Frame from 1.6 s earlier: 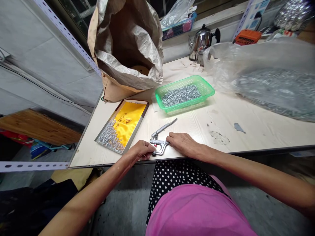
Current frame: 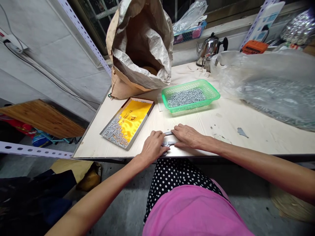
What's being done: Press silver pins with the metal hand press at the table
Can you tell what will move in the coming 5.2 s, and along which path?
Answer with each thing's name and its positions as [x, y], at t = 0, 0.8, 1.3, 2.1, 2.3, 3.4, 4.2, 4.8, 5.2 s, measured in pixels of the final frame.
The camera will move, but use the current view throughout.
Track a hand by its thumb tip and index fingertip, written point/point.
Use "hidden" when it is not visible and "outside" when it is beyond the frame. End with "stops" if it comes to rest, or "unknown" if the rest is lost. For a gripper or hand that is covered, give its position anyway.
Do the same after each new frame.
metal hand press: [166, 140] [170, 140] [161, 140] [160, 142] [160, 142] [163, 140] stops
left hand: [168, 147]/[167, 137] [172, 141]/[170, 136] [188, 155]/[183, 144] [123, 137]/[124, 138] [123, 136]/[124, 139] [158, 147]/[154, 150] [163, 151]/[152, 152] [163, 149]/[152, 153] [156, 145]/[151, 151]
right hand: [176, 144]/[175, 136] [177, 139]/[176, 135] [175, 123]/[175, 124] [169, 101]/[168, 103] [177, 118]/[175, 116] [172, 142]/[172, 144] [171, 148]/[167, 133] [172, 147]/[168, 130] [172, 145]/[168, 134]

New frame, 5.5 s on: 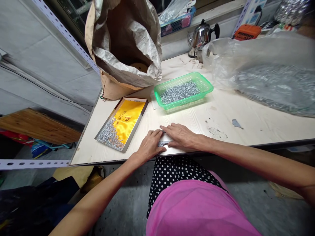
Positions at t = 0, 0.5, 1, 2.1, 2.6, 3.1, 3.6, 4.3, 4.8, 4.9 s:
metal hand press: [163, 140] [166, 138] [162, 133] [156, 139] [156, 137] [160, 135] [161, 136] [161, 134] [163, 135] [163, 136]
left hand: [164, 147]/[164, 133] [168, 140]/[166, 135] [170, 143]/[170, 134] [128, 137]/[130, 138] [118, 141]/[121, 146] [120, 142]/[121, 146] [117, 135]/[119, 136] [159, 138]/[157, 144] [157, 140]/[155, 146] [157, 142]/[155, 148]
right hand: [169, 144]/[161, 128] [172, 138]/[172, 134] [171, 129]/[172, 126] [167, 87]/[166, 87] [166, 140]/[165, 141] [172, 136]/[170, 139] [175, 137]/[171, 140] [172, 137]/[170, 138] [171, 138]/[168, 131] [172, 140]/[165, 122]

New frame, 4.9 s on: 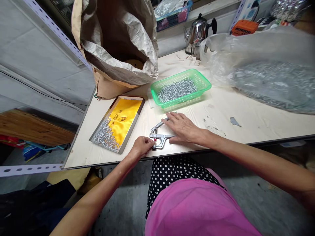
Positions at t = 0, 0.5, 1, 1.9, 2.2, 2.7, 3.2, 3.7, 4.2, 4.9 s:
metal hand press: [160, 136] [159, 140] [158, 139] [164, 135] [161, 130] [149, 141] [149, 141] [149, 141] [153, 140] [155, 138]
left hand: [155, 142]/[153, 148] [156, 146]/[152, 152] [150, 139]/[148, 143] [166, 136]/[164, 134] [167, 141]/[166, 127] [190, 153]/[181, 138] [194, 157]/[183, 137] [108, 135]/[109, 135] [108, 137]/[113, 137] [132, 138]/[133, 139]
right hand: [170, 140]/[163, 122] [168, 143]/[165, 125] [168, 141]/[166, 130] [170, 131]/[170, 133] [171, 136]/[168, 124] [149, 149]/[152, 149] [153, 82]/[152, 78] [163, 147]/[160, 133] [164, 147]/[162, 134] [168, 139]/[165, 134]

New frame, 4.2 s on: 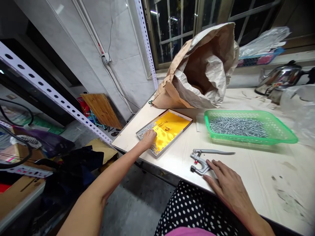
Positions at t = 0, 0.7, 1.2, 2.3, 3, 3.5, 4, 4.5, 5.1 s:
metal hand press: [203, 162] [205, 160] [209, 162] [209, 166] [207, 167] [218, 168] [216, 167] [204, 160] [201, 162]
left hand: [152, 136]/[155, 137] [178, 148]/[177, 149] [199, 161]/[194, 165] [206, 177]/[193, 175] [200, 172]/[191, 176] [216, 175]/[217, 160] [215, 168]/[210, 164] [232, 197]/[229, 177] [162, 141]/[162, 143]
right hand: [208, 175]/[207, 161] [215, 170]/[210, 162] [216, 168]/[214, 167] [216, 172]/[216, 173] [217, 174]/[220, 161] [222, 180]/[220, 162] [220, 168]/[220, 167] [222, 151]/[221, 151] [206, 171]/[206, 168]

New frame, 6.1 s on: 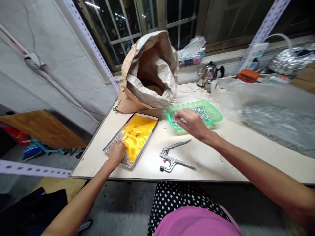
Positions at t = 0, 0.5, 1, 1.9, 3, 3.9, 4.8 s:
metal hand press: [171, 158] [172, 157] [172, 157] [172, 163] [181, 157] [169, 156] [171, 157]
left hand: [126, 146]/[126, 150] [162, 156]/[160, 158] [166, 162]/[164, 166] [169, 171]/[163, 173] [183, 159]/[181, 154] [197, 175]/[194, 163] [126, 145]/[125, 148]
right hand: [177, 118]/[174, 119] [182, 165]/[182, 165] [183, 162]/[183, 164] [185, 170]/[179, 148] [186, 157]/[186, 154] [172, 153]/[172, 154] [182, 159]/[183, 158]

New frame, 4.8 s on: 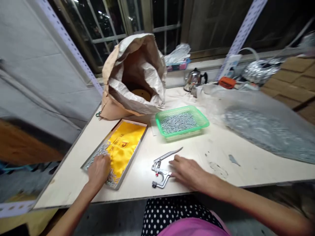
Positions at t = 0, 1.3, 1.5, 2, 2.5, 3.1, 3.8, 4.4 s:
metal hand press: [162, 170] [165, 170] [165, 170] [166, 170] [165, 175] [166, 176] [172, 178] [166, 173]
left hand: [110, 159]/[110, 162] [162, 177]/[157, 180] [163, 177]/[157, 180] [160, 178]/[156, 181] [159, 183]/[156, 185] [158, 186]/[155, 189] [178, 185]/[172, 168] [174, 174]/[166, 162]
right hand: [174, 171]/[174, 170] [179, 174]/[175, 176] [180, 175]/[175, 176] [181, 175]/[175, 177] [175, 179]/[171, 160] [176, 179]/[171, 164] [180, 178]/[173, 167] [175, 172]/[169, 161]

